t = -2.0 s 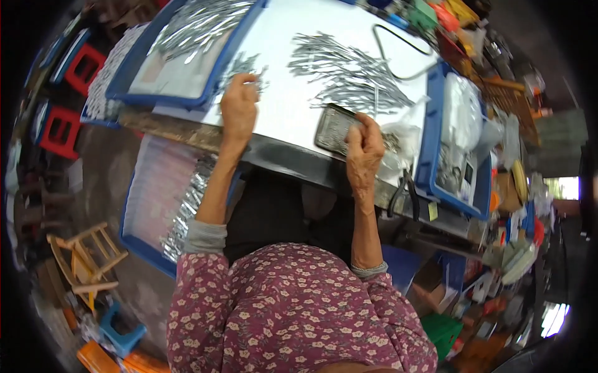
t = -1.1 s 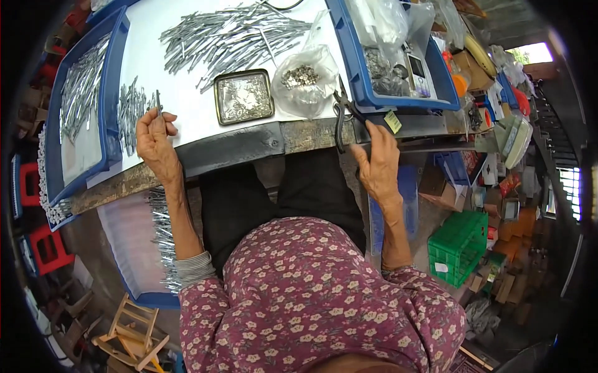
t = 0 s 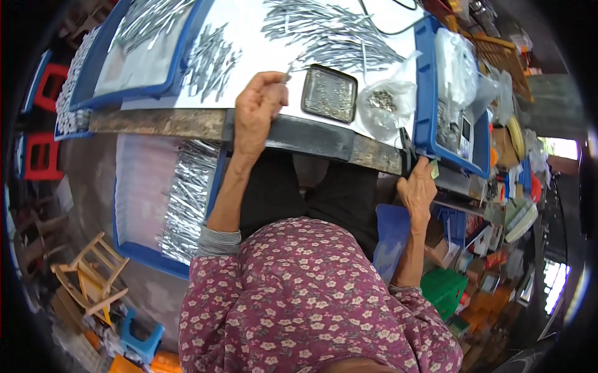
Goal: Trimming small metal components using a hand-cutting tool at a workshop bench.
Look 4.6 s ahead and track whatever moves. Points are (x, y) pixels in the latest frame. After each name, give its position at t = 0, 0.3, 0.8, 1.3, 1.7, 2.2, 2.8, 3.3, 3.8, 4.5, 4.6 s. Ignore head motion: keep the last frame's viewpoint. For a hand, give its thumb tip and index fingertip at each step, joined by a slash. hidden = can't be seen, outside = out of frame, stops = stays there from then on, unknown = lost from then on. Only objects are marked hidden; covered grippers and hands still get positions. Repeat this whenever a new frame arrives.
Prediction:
black long-nose pliers: (409, 154) (425, 170) (373, 132) (340, 122) (338, 117) (347, 143) (341, 148) (328, 156) (314, 164) (322, 157) (324, 153)
bunch of thin silver metal rods: (286, 76) (293, 89) (310, 112) (313, 120) (316, 119) (296, 108) (303, 137) hidden hidden hidden hidden
left hand: (280, 86)/(286, 79) (289, 97)/(297, 90) (307, 118)/(312, 110) (308, 125)/(314, 117) (311, 126)/(316, 119) (290, 112)/(296, 105) (294, 114)/(302, 112) (301, 113)/(297, 110) (228, 61)/(226, 57) (235, 60)/(230, 52) (241, 63)/(236, 56)
right hand: (409, 178)/(421, 161) (411, 187)/(422, 177) (362, 154)/(375, 139) (349, 147)/(353, 121) (353, 138)/(359, 115) (348, 160)/(363, 138) (345, 164)/(357, 140) (332, 187)/(332, 177) (314, 190)/(317, 182) (315, 191)/(323, 166) (316, 189)/(324, 163)

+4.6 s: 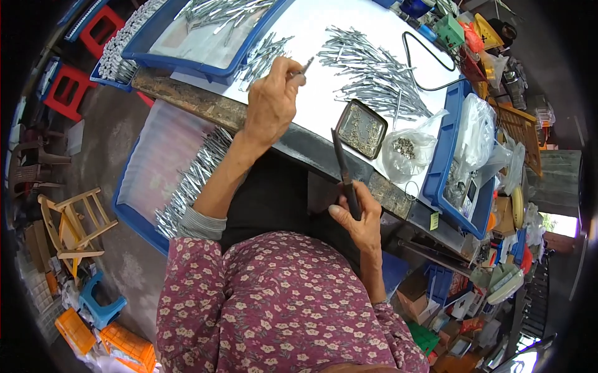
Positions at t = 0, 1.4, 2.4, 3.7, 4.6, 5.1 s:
black long-nose pliers: (346, 178) (344, 176) (337, 184) (345, 165) (348, 186) (335, 181)
bunch of thin silver metal rods: hidden (300, 131) hidden (304, 128) (338, 146) (267, 51)
left hand: (298, 77)/(296, 70) (315, 133)/(317, 135) (278, 69)/(277, 70) (314, 117)/(325, 115) (326, 140)/(336, 131) (281, 58)/(281, 60)
right hand: (329, 208)/(341, 188) (340, 190)/(360, 173) (326, 210)/(329, 200) (334, 182)/(360, 164) (341, 212)/(335, 203) (330, 206)/(326, 197)

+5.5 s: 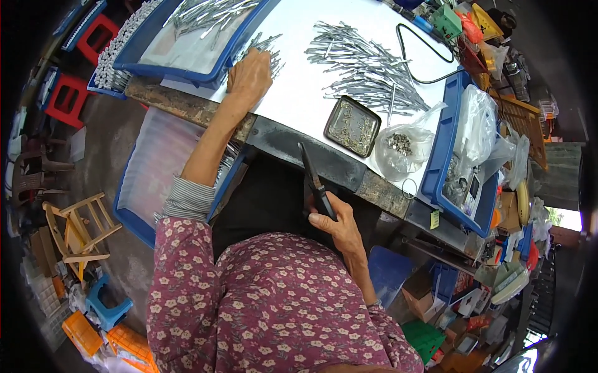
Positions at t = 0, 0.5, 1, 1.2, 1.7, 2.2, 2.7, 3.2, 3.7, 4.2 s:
black long-nose pliers: (315, 186) (320, 183) (331, 167) (332, 168) (329, 182) (328, 180) (315, 192) (308, 197) (336, 186) (355, 177)
bunch of thin silver metal rods: (259, 69) (268, 93) (280, 123) (282, 127) (308, 147) (273, 99) (280, 104) (287, 108) (294, 113) (314, 135)
left hand: (267, 70)/(262, 61) (261, 70)/(260, 64) (297, 115)/(307, 114) (298, 120)/(309, 118) (308, 135)/(309, 124) (281, 84)/(283, 87) (280, 70)/(271, 64) (269, 82)/(272, 76) (310, 105)/(310, 106) (328, 120)/(336, 124)
right hand: (310, 217)/(311, 204) (309, 214)/(316, 196) (320, 186)/(344, 167) (322, 188)/(346, 168) (320, 209)/(324, 200) (322, 203)/(317, 196) (306, 218)/(312, 207) (300, 222)/(303, 201) (320, 209)/(344, 183) (342, 192)/(369, 177)

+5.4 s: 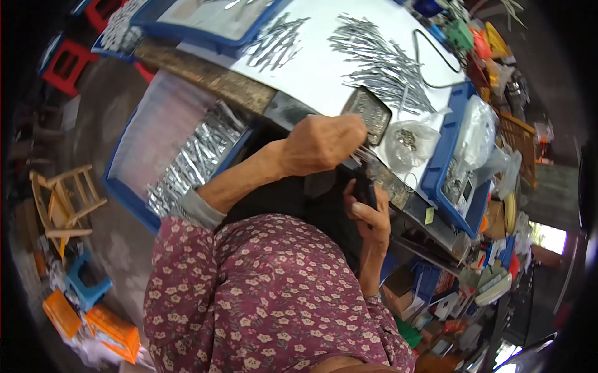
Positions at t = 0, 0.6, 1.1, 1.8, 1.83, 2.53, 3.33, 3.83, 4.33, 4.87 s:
black long-nose pliers: (363, 183) (321, 190) (299, 204) (296, 206) (295, 206) (304, 204) (304, 205) (322, 198) (362, 186) (364, 186)
bunch of thin silver metal rods: (363, 154) (203, 133) (179, 161) hidden hidden hidden hidden hidden hidden hidden
pair of thin silver metal rods: hidden hidden hidden hidden hidden hidden hidden (330, 65) (361, 124) (357, 163)
left hand: (352, 141)/(358, 135) (208, 128)/(214, 128) (173, 146)/(178, 145) (180, 170)/(178, 168) (181, 171)/(177, 168) (251, 92)/(254, 81) (291, 61)/(300, 56) (326, 69)/(327, 68) (356, 126)/(353, 125) (362, 151)/(362, 153)
right hand: (356, 207)/(348, 191) (319, 218)/(316, 202) (296, 229)/(302, 213) (299, 230)/(303, 209) (299, 231)/(303, 210) (301, 232)/(304, 204) (299, 231)/(302, 203) (315, 226)/(318, 195) (341, 211)/(360, 185) (345, 204)/(371, 188)

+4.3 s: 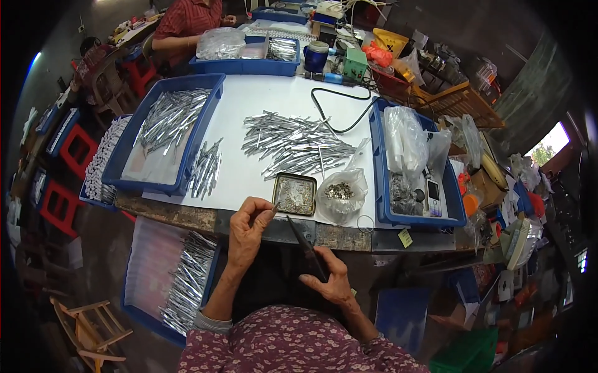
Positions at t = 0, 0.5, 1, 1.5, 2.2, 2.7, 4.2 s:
pair of thin silver metal rods: (276, 207) (284, 237) (281, 246) (281, 246) (277, 243) (275, 240) (272, 242)
left hand: (271, 211)/(271, 210) (282, 227)/(285, 228) (278, 232)/(281, 235) (276, 234)/(281, 236) unknown

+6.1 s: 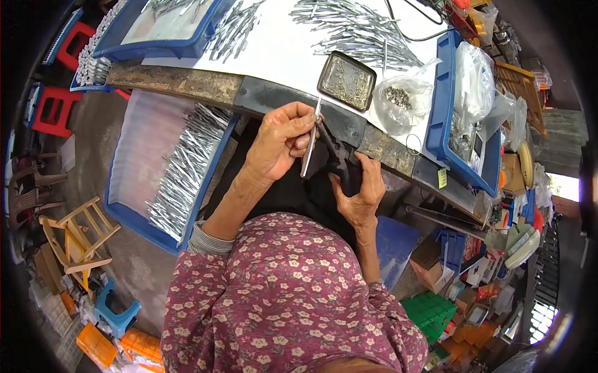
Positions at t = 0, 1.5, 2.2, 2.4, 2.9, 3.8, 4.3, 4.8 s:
black long-nose pliers: (339, 157) (319, 173) (312, 177) (309, 181) (308, 187) (348, 148) (347, 147) (347, 160)
pair of thin silver metal rods: (311, 138) hidden hidden hidden hidden (307, 111) (311, 118) (326, 125)
left hand: (309, 115)/(317, 117) (247, 20)/(239, 13) (260, 40)/(256, 35) (273, 29)/(273, 25) (274, 29)/(276, 26) (316, 92)/(325, 93) (318, 100)/(325, 100) (330, 112)/(332, 104)
right hand: (335, 174)/(358, 153) (319, 197)/(310, 191) (314, 202)/(308, 192) (306, 208)/(305, 193) (306, 211)/(305, 195) (337, 167)/(364, 146) (339, 166)/(364, 148) (339, 191)/(336, 176)

